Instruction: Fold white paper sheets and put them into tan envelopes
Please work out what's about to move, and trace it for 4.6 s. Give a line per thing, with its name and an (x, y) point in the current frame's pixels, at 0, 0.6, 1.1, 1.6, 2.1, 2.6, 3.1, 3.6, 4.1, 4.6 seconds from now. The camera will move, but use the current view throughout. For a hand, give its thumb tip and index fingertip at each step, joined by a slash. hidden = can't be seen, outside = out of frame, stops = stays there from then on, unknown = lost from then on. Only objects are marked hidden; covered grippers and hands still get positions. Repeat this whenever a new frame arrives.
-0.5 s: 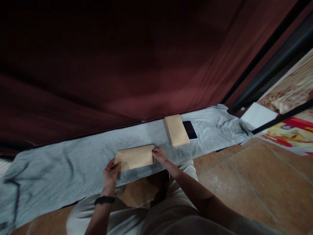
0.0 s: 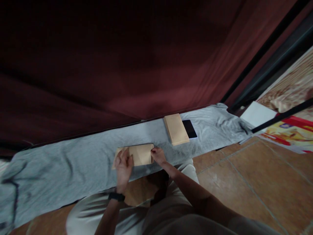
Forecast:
tan envelope: (134, 156) (133, 156) (134, 157) (134, 157) (137, 158) (138, 158) (139, 158) (138, 158) (141, 148) (142, 148)
left hand: (131, 157)/(127, 151) (144, 157)/(141, 148) (146, 159)/(144, 150) (147, 161)/(147, 152) (149, 163)/(151, 154) (143, 154)/(140, 145) (139, 151)/(137, 143) (147, 158)/(148, 150) (137, 145)/(136, 138) (141, 141)/(141, 135)
right hand: (152, 152)/(150, 156) (153, 153)/(150, 154) (153, 153)/(152, 152) (152, 146)/(151, 145) (157, 156)/(155, 157) (156, 157)/(156, 159) (154, 156)/(155, 157) (153, 156)/(154, 156) (154, 150)/(155, 152) (155, 152)/(153, 151)

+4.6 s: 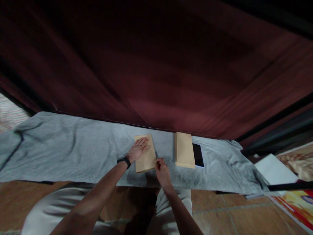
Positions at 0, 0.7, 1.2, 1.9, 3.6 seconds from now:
left hand: (148, 147)/(149, 140) (153, 158)/(156, 150) (153, 173)/(157, 163) (144, 166)/(143, 156) (146, 154)/(145, 146)
right hand: (157, 164)/(156, 162) (162, 168)/(158, 163) (161, 169)/(157, 164) (147, 180)/(145, 169) (150, 171)/(147, 177)

